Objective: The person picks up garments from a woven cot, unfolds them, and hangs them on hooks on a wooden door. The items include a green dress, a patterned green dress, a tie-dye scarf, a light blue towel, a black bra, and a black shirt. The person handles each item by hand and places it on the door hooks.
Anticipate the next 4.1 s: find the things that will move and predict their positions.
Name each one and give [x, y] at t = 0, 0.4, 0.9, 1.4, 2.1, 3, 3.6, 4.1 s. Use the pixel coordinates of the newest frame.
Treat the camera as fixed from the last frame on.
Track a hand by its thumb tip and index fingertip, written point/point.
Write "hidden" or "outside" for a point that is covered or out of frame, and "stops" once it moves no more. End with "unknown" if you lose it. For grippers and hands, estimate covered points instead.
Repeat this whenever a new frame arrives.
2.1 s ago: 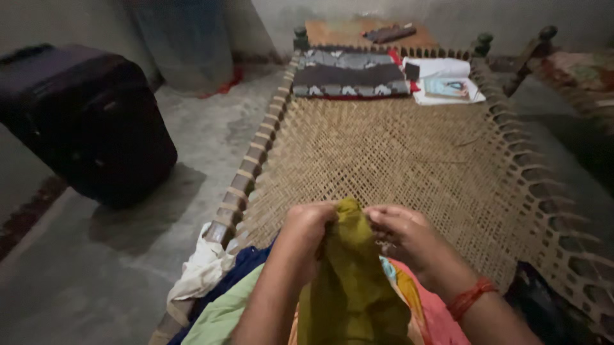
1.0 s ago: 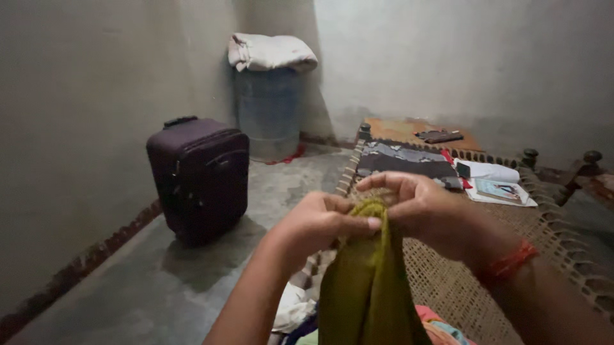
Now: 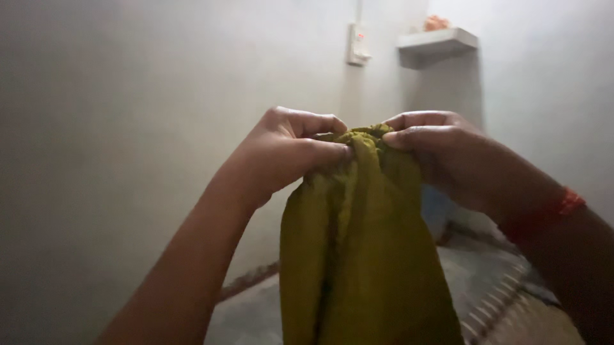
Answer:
plain olive green garment: [365, 249] [288, 204] [145, 154] outside outside outside outside outside
left hand: [343, 154]/[351, 146] [247, 75]/[265, 56] outside unknown
right hand: [391, 145]/[376, 152] [322, 72]/[298, 93] [159, 1]/outside outside unknown

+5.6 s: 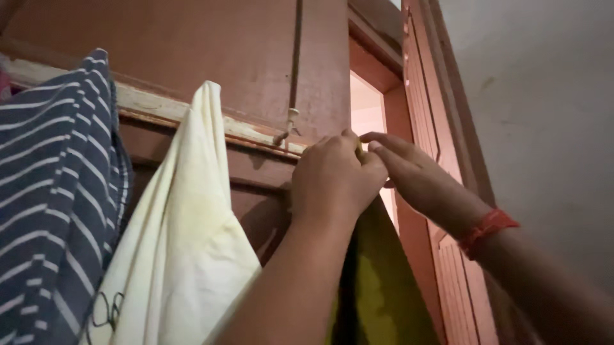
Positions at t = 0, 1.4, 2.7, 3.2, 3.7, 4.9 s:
plain olive green garment: [379, 278] [378, 250] hidden hidden hidden hidden
left hand: [366, 153]/[355, 148] [597, 195]/[613, 175] outside outside unknown
right hand: [373, 144]/[359, 142] outside outside outside unknown

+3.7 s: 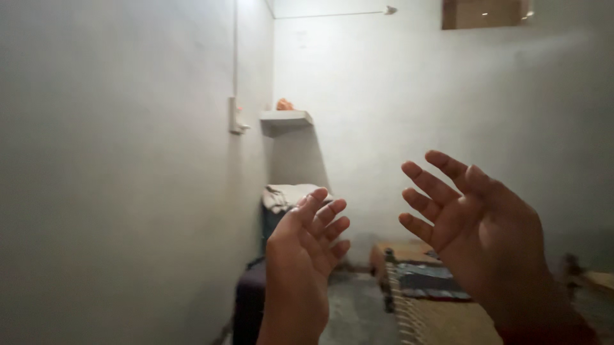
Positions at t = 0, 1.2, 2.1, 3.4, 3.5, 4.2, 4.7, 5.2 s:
left hand: [303, 196]/[328, 193] [563, 216]/[602, 220] outside outside outside outside outside outside
right hand: [470, 166]/[430, 160] outside outside outside outside outside outside outside

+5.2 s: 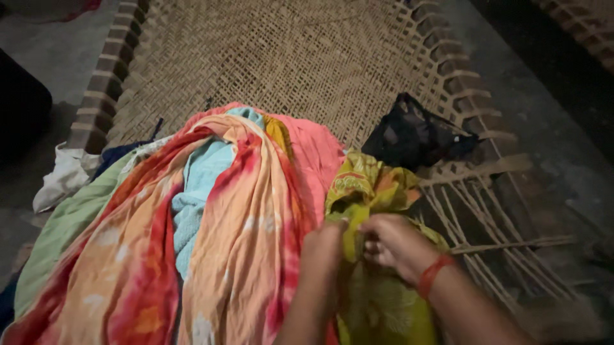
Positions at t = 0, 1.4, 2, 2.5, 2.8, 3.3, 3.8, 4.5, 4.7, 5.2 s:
left hand: [342, 220]/[347, 230] outside unknown
right hand: [361, 226]/[362, 228] outside unknown

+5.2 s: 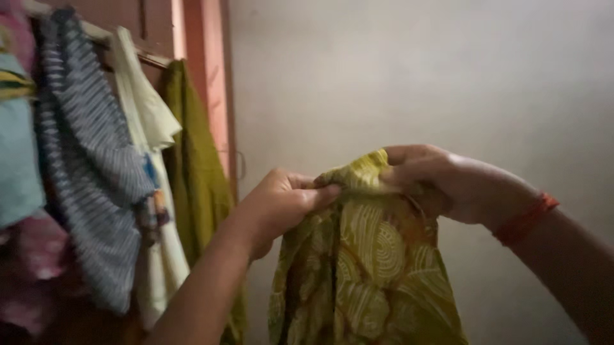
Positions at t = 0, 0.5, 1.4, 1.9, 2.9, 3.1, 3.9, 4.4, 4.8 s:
patterned green dress: [363, 259] [291, 253] [270, 206] [258, 192] [239, 166] [239, 170] [227, 168] [228, 173] [252, 181]
left hand: [339, 192]/[336, 214] [287, 159]/[289, 167] [252, 118]/[236, 95] [245, 90]/[254, 72] [202, 79]/[217, 63] [200, 81]/[216, 61] [198, 84]/[215, 66] [194, 92]/[196, 90] [227, 79]/[215, 70]
right hand: [391, 175]/[377, 186] [342, 167]/[319, 163] [290, 98]/[284, 81] [288, 92]/[283, 74] [255, 88]/[255, 74] [250, 92]/[251, 79] [227, 81]/[228, 73] [230, 109]/[226, 108] [235, 103]/[229, 108]

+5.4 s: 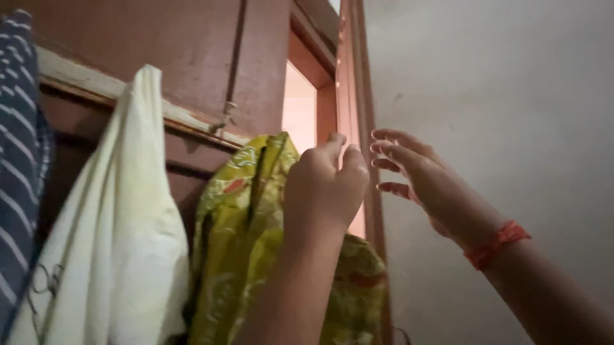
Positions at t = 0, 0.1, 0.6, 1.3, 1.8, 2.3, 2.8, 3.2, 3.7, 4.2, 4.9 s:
left hand: [351, 150]/[339, 136] [357, 160]/[348, 150] [437, 187]/[447, 215] [504, 195]/[532, 188] [584, 237]/outside outside outside unknown
right hand: [386, 146]/[372, 137] [399, 152]/[383, 142] [519, 162]/[485, 156] [593, 169]/[565, 162] outside outside outside unknown

